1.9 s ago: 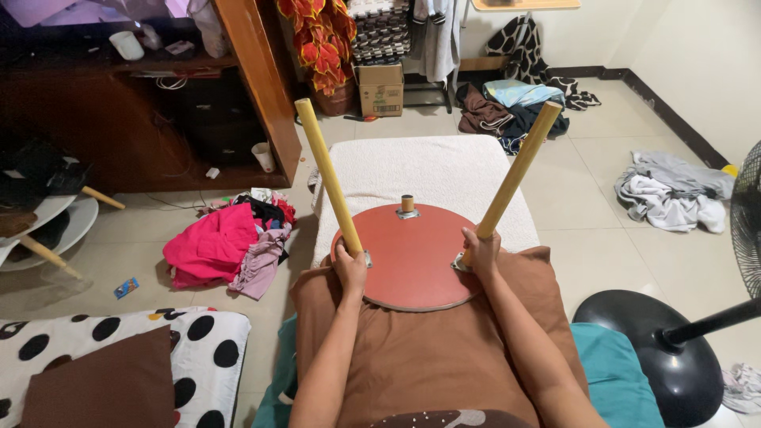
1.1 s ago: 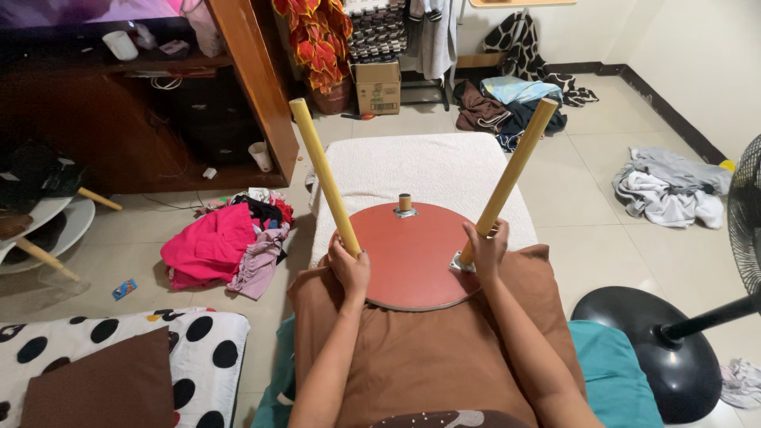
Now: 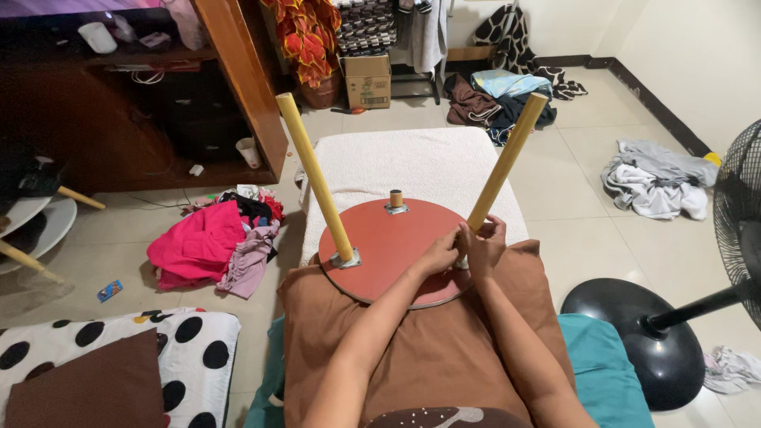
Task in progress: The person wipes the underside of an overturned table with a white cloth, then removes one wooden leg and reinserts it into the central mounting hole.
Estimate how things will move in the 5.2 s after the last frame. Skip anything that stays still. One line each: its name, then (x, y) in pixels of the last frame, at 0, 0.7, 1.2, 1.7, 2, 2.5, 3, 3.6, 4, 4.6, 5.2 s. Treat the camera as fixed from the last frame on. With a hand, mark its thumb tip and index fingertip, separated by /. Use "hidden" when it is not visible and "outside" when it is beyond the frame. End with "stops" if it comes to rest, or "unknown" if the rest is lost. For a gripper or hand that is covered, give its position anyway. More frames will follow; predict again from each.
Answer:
yellow wooden table leg: (499, 176) (496, 174) (501, 176) (494, 172) (496, 174) (494, 173) (493, 175) (495, 176) (493, 175) (493, 175) (477, 174)
left hand: (454, 252)/(463, 234) (453, 249)/(453, 236) (457, 252)/(461, 224) (458, 251)/(458, 236) (456, 252)/(461, 234) (458, 252)/(460, 233) (459, 254)/(460, 236) (461, 255)/(458, 225) (465, 252)/(452, 217) (464, 253)/(460, 222) (465, 248)/(464, 228)
right hand: (463, 225)/(484, 218) (456, 226)/(472, 223) (467, 230)/(465, 220) (457, 230)/(472, 226) (467, 234)/(466, 220) (460, 234)/(471, 224) (456, 236)/(461, 223) (465, 233)/(467, 221) (466, 234)/(470, 224) (465, 228)/(476, 217) (464, 230)/(468, 218)

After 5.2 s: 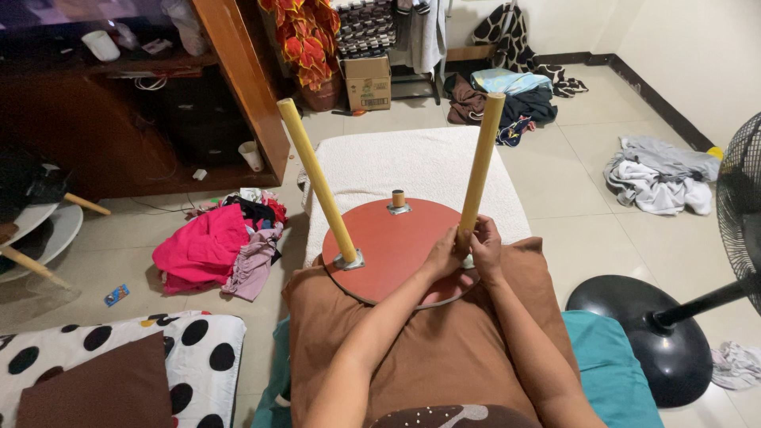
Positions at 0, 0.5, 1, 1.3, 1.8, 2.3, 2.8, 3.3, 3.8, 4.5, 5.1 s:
yellow wooden table leg: (479, 174) (466, 167) (473, 161) (488, 154) (485, 163) (466, 176) stops
yellow wooden table leg: (320, 181) (320, 181) (320, 181) (320, 181) (320, 181) (320, 181) (320, 181) (320, 181) (321, 178) (332, 175) (385, 182)
left hand: (468, 248)/(467, 228) (463, 246)/(457, 224) (463, 250)/(457, 218) (450, 255)/(447, 233) (442, 267)/(439, 252) (441, 268)/(438, 253) (442, 268)/(439, 253) (386, 233)/(372, 212) (350, 230)/(352, 225) (357, 236)/(348, 227) (408, 259)/(384, 245)
right hand: (466, 230)/(471, 217) (459, 233)/(466, 221) (463, 229)/(463, 215) (487, 202)/(500, 187) (482, 194)/(492, 171) (475, 209)/(474, 193) (474, 204)/(478, 191) (438, 201)/(435, 191) (340, 231)/(338, 214) (347, 236)/(338, 220) (382, 243)/(375, 227)

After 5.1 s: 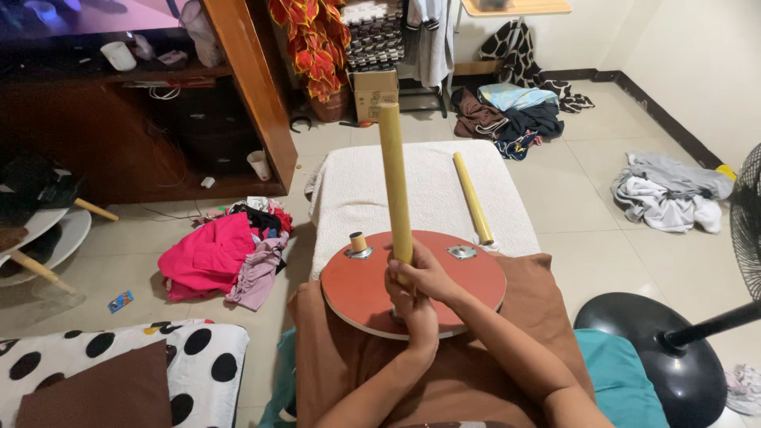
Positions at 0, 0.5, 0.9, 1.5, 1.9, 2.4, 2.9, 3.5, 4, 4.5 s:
yellow wooden table leg: (398, 202) (425, 216) (432, 218) (434, 226) (433, 222) (431, 221) (434, 221) (436, 223) (436, 221) (428, 223)
left hand: (418, 281)/(395, 265) (436, 286)/(416, 268) (419, 282)/(428, 280) (421, 293)/(436, 290) (422, 283)/(434, 276) (421, 272)/(427, 269) (411, 264)/(422, 257) (430, 289)/(432, 271) (431, 291)/(434, 270) (439, 295)/(427, 270)
right hand: (393, 263)/(386, 247) (406, 264)/(407, 260) (407, 265)/(420, 269) (414, 281)/(425, 276) (412, 284)/(418, 266) (431, 297)/(432, 276) (430, 301)/(431, 283) (437, 299)/(429, 279) (436, 299)/(431, 271) (428, 302)/(425, 274)

